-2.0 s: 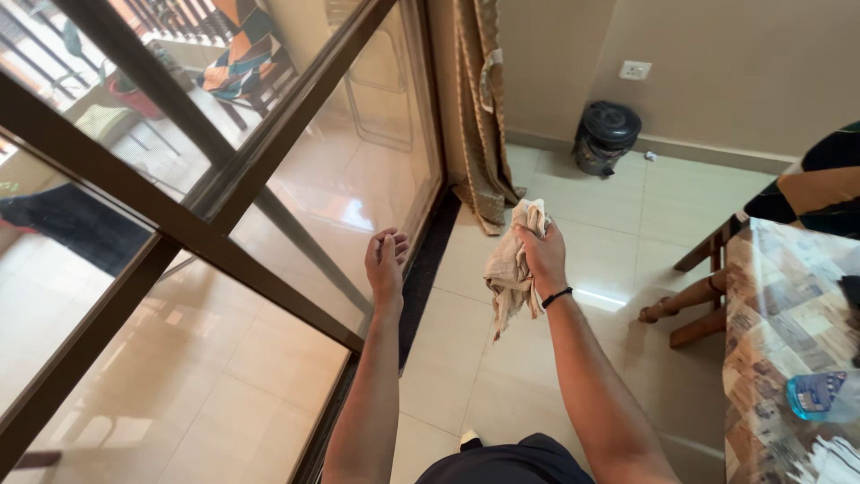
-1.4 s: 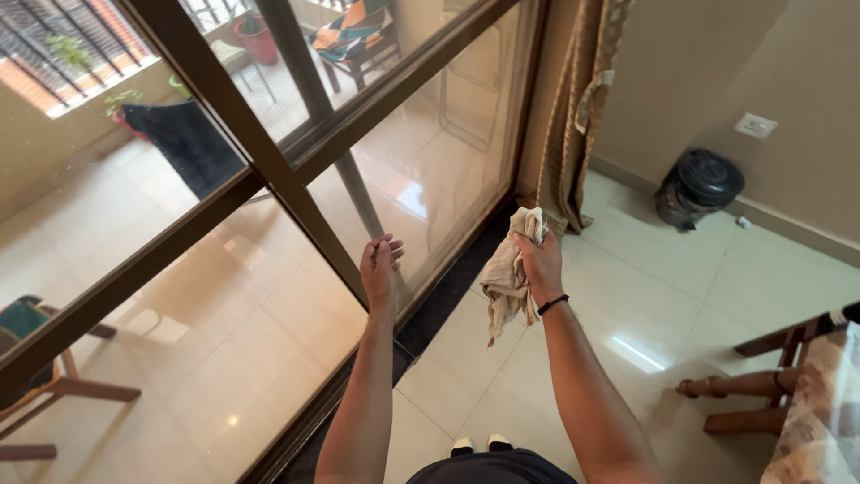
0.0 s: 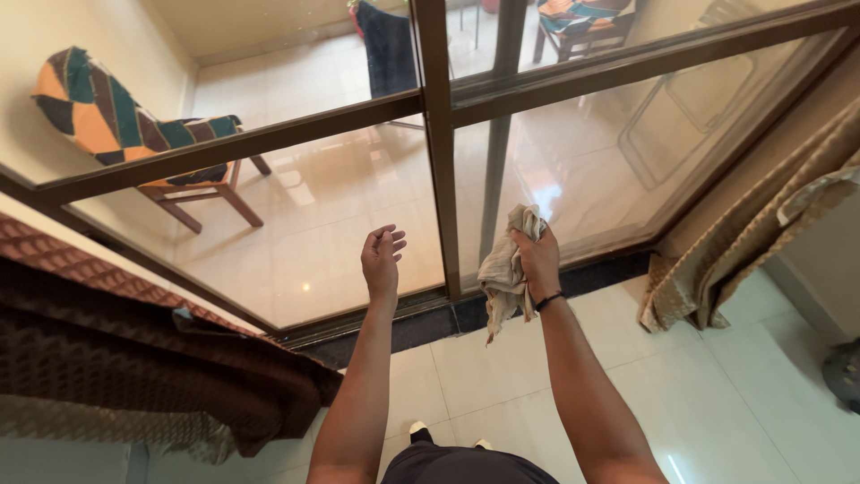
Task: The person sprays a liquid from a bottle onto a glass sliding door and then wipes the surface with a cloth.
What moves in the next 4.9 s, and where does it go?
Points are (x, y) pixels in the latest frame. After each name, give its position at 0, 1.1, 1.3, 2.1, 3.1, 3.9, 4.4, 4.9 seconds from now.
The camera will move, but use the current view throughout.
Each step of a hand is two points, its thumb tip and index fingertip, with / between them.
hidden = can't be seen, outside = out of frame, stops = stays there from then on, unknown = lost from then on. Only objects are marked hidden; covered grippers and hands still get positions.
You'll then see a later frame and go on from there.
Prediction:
beige cleaning cloth: (511, 266) (405, 252) (388, 247) (369, 217) (361, 154) (335, 61) outside outside
left hand: (386, 233)/(394, 228) (281, 237)/(292, 230) (267, 230)/(278, 224) (248, 207)/(259, 203) (250, 148)/(258, 145) (160, 25)/(154, 14) outside outside
right hand: (515, 231)/(520, 218) (402, 216)/(408, 204) (385, 212)/(392, 200) (364, 184)/(371, 175) (356, 124)/(359, 119) (329, 30)/(337, 15) outside outside

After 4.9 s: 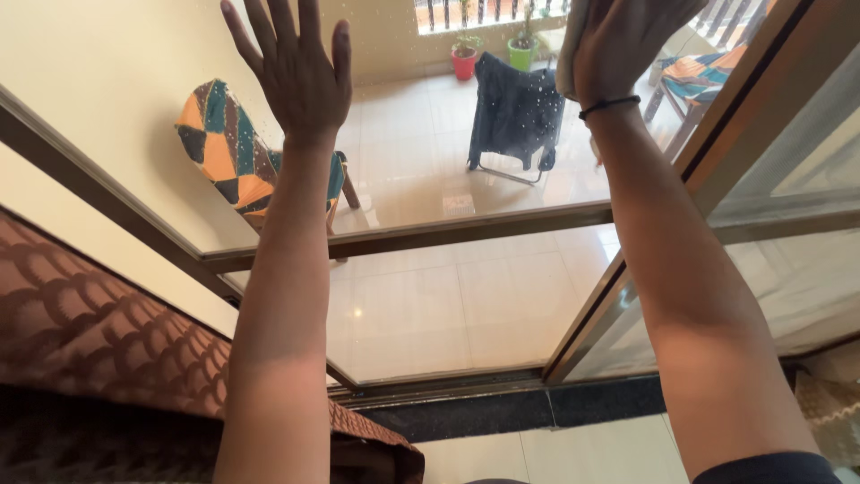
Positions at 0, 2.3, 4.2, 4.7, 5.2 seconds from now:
beige cleaning cloth: (571, 51) (571, 7) hidden hidden (627, 70)

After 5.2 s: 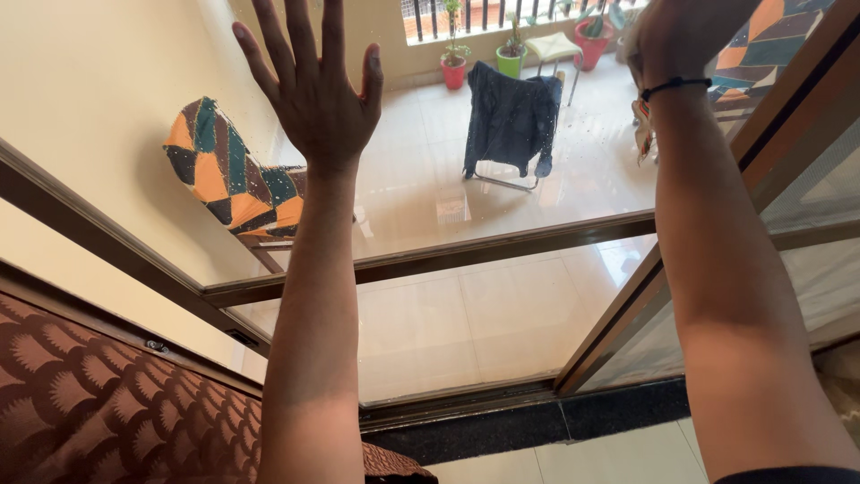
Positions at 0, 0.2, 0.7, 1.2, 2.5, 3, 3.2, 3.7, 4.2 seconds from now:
beige cleaning cloth: (642, 74) (653, 81) (657, 77) hidden (577, 74) (648, 103) (647, 118) (650, 94) (534, 76)

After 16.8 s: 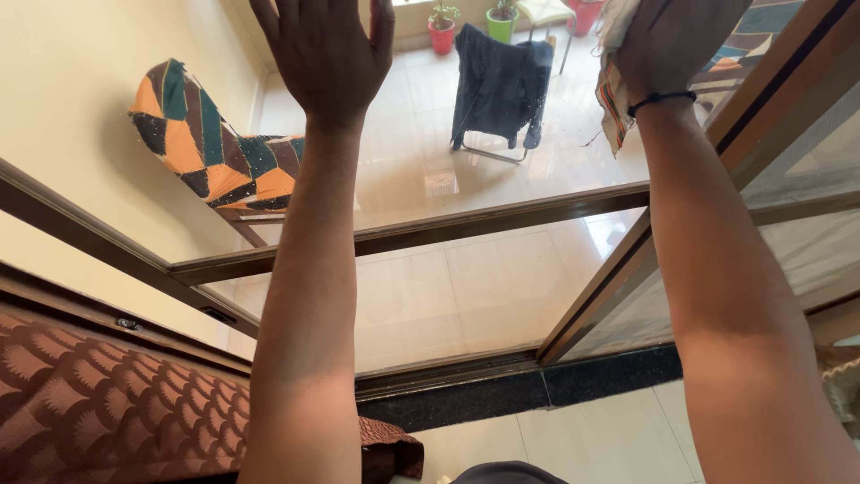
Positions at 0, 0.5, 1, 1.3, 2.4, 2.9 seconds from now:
beige cleaning cloth: hidden hidden hidden (434, 95) hidden (626, 101)

